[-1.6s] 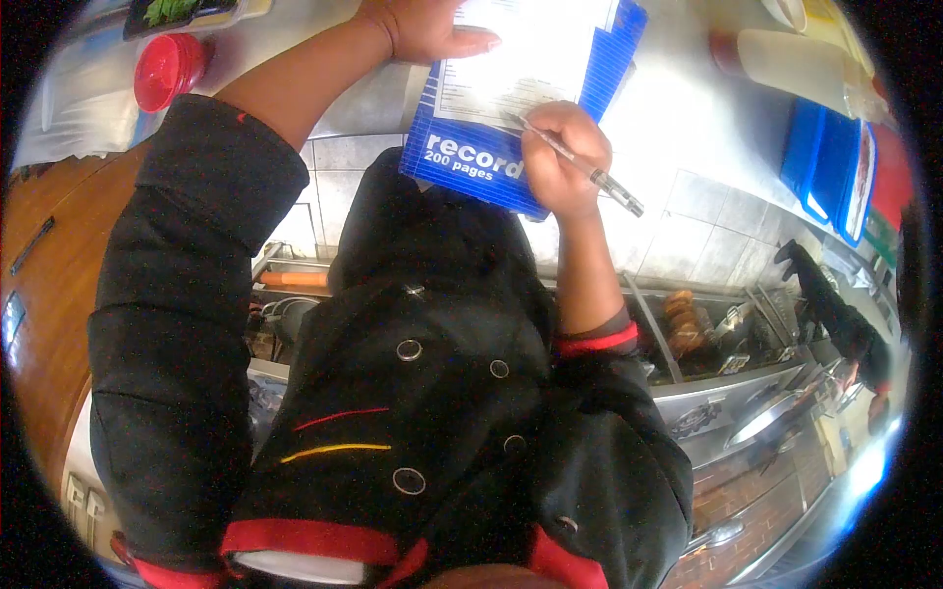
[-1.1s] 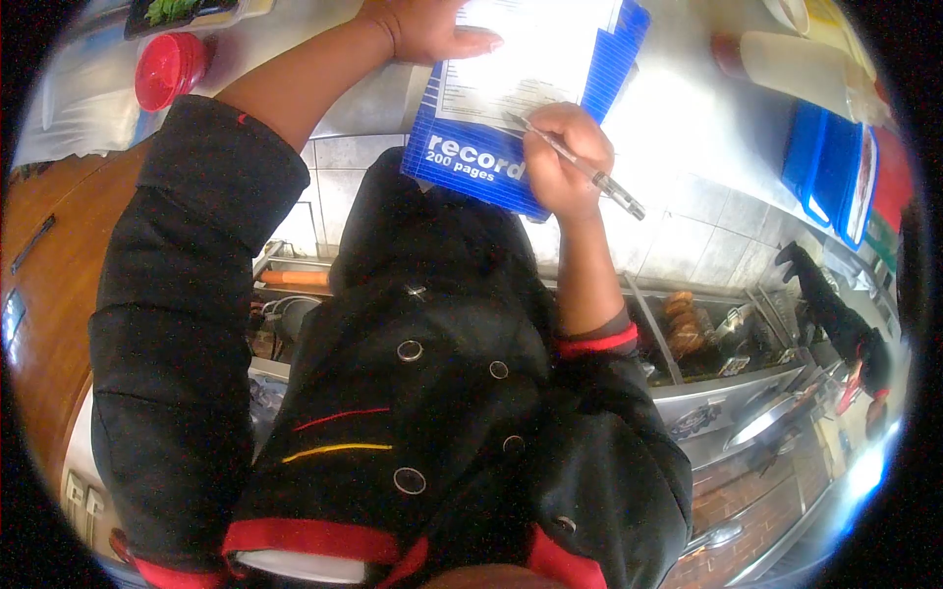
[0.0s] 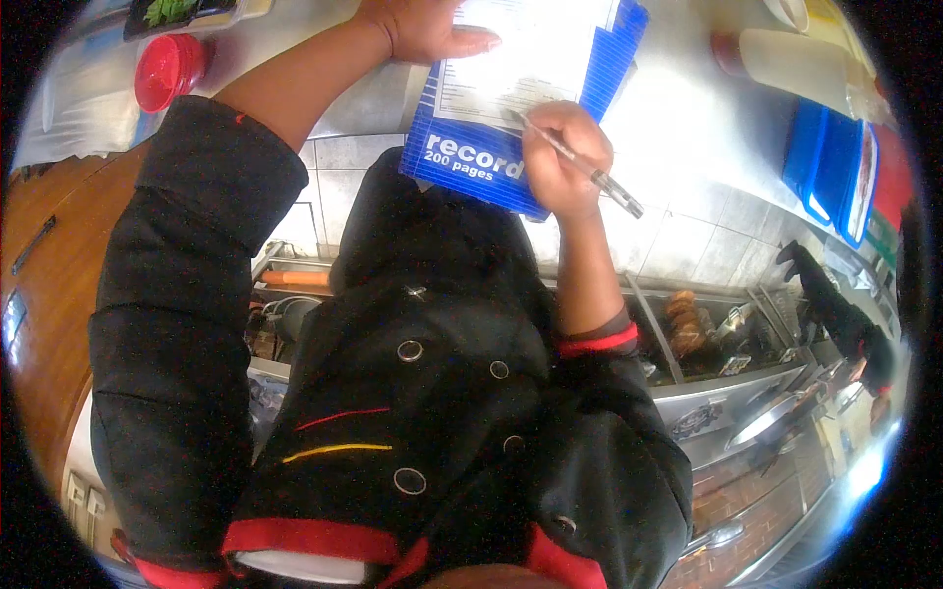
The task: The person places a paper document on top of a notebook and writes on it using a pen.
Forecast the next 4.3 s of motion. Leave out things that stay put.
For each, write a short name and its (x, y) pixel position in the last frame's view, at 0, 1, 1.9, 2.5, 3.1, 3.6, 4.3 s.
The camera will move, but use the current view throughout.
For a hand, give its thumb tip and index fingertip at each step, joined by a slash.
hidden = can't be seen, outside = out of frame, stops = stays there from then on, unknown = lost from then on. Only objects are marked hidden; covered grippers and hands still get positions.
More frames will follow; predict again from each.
pen: (582, 166) (565, 157) (636, 119) hidden hidden (645, 151) (580, 188)
white paper document: hidden (521, 60) (522, 42) (531, 39) (536, 41) (529, 38) (522, 31)
right hand: (529, 130)/(533, 131) (511, 122)/(515, 127) (599, 94)/(591, 85) (126, 564)/(108, 537) unknown

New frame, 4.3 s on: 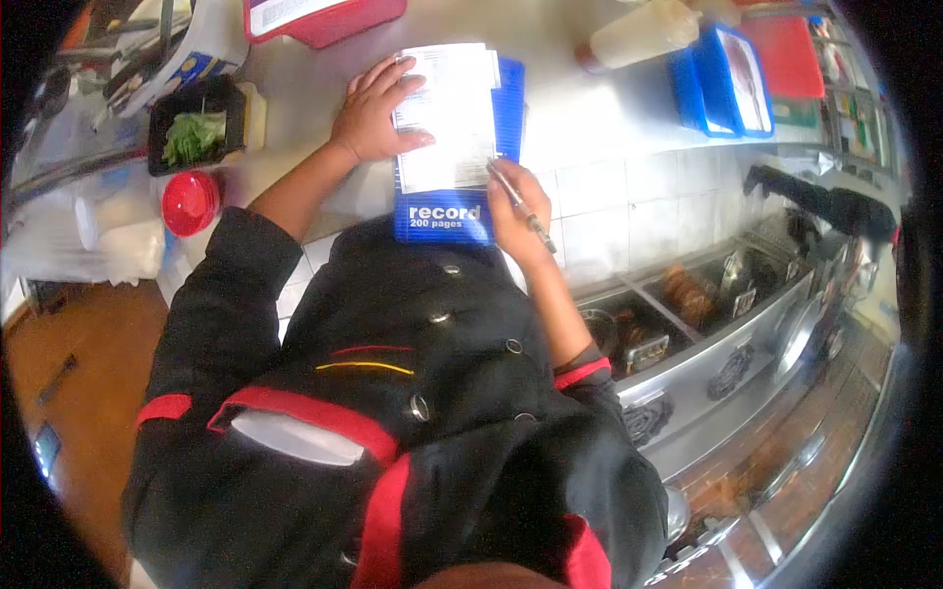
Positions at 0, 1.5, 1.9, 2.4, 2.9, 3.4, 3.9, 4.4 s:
pen: (522, 208) (485, 192) (494, 197) (493, 199) (487, 188) (479, 176) stops
blue record notebook: (451, 203) (434, 193) (432, 191) stops
left hand: (423, 132)/(420, 80) (425, 133)/(436, 100) (415, 127)/(432, 98) (412, 119)/(428, 98) (422, 124)/(447, 100) stops
right hand: (491, 183)/(496, 165) (455, 165)/(458, 161) (460, 175)/(464, 173) (457, 176)/(461, 174) (452, 167)/(456, 158) (440, 157)/(445, 155) stops

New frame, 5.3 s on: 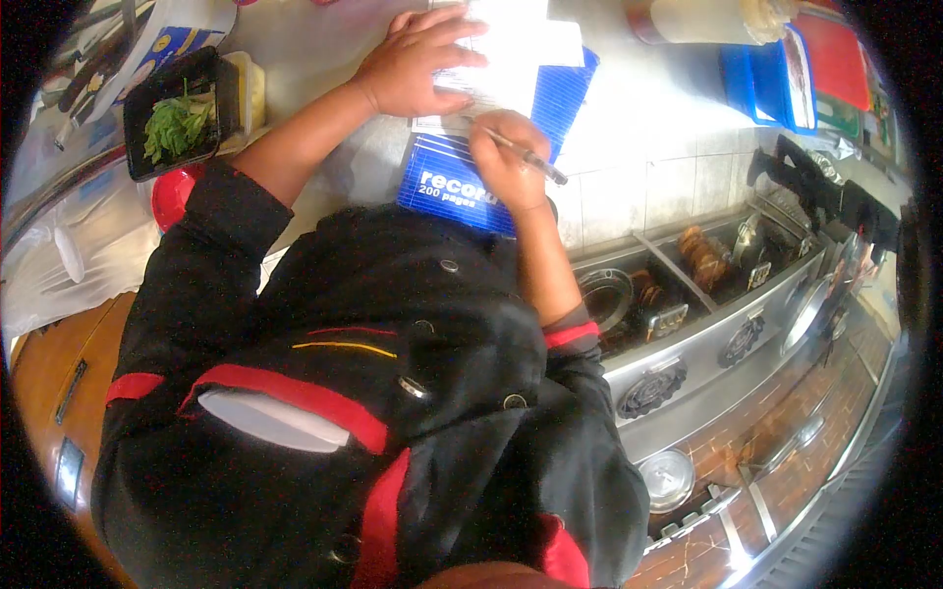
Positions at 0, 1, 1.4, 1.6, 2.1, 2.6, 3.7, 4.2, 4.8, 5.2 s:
pen: (522, 152) (523, 151) (526, 151) (528, 151) (532, 153) (550, 157) (544, 158) (546, 157) (550, 158) (561, 161)
right hand: (476, 128)/(475, 127) (479, 130)/(477, 129) (482, 127)/(481, 132) (483, 129)/(481, 130) (487, 128)/(485, 126) (498, 132)/(498, 132) (497, 130)/(498, 129) (500, 130)/(499, 130) (503, 130)/(503, 130) (509, 131)/(508, 131)

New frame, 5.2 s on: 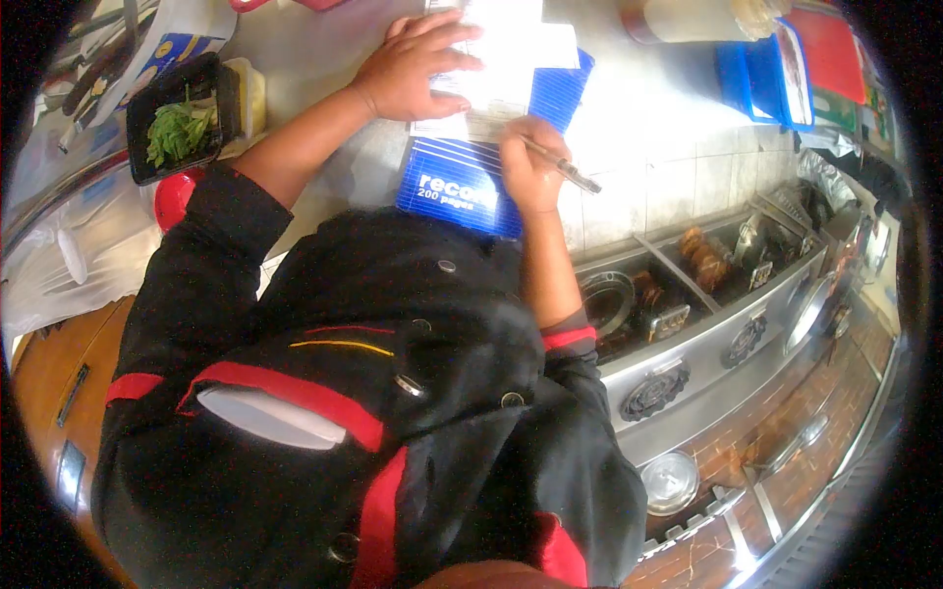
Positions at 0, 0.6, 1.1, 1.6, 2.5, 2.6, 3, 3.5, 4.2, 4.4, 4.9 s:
pen: (557, 162) (494, 171) (492, 170) (494, 169) (523, 158) (521, 158) (530, 158) (543, 166) (555, 166) (552, 165) (570, 159)
right hand: (506, 133)/(505, 133) (469, 143)/(472, 139) (465, 141)/(467, 136) (466, 142)/(467, 137) (476, 125)/(479, 125) (475, 126)/(478, 125) (481, 126)/(483, 126) (497, 127)/(500, 126) (510, 128)/(511, 134) (504, 128)/(507, 128) (524, 126)/(524, 126)

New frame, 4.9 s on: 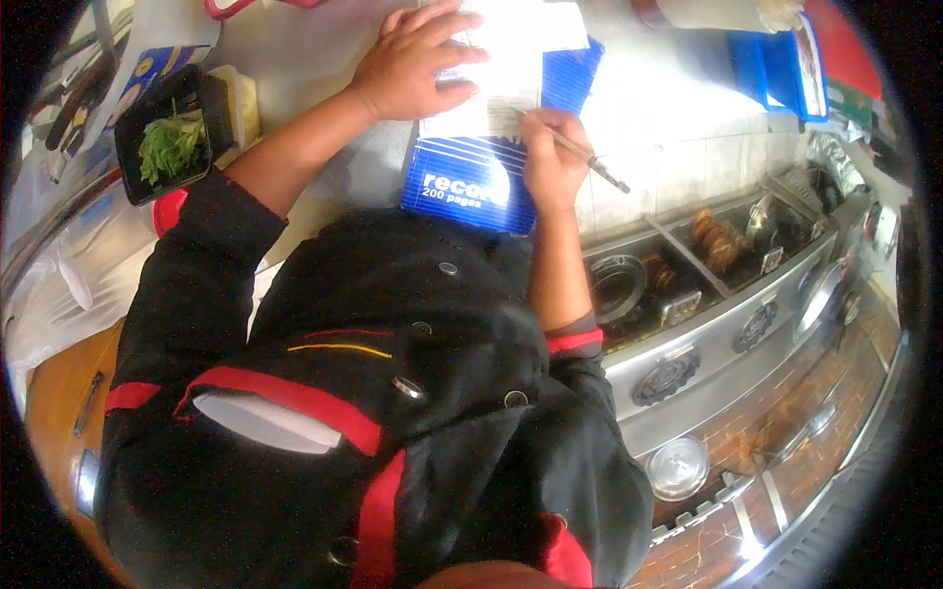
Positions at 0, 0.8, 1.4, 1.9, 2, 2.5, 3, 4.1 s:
pen: (579, 153) (517, 169) (528, 172) (522, 172) (520, 172) (525, 171) (527, 169) (535, 165)
white paper document: (492, 65) (500, 56) (509, 63) stops
blue record notebook: (469, 163) (446, 167) (461, 165) stops
left hand: (467, 85)/(484, 55) (480, 88)/(490, 49) (464, 101)/(500, 59) stops
right hand: (530, 119)/(530, 119) (460, 139)/(465, 135) (483, 145)/(487, 142) (464, 145)/(470, 140) (465, 144)/(470, 139) (468, 142)/(472, 138) (471, 140)/(474, 138) (481, 139)/(482, 137)

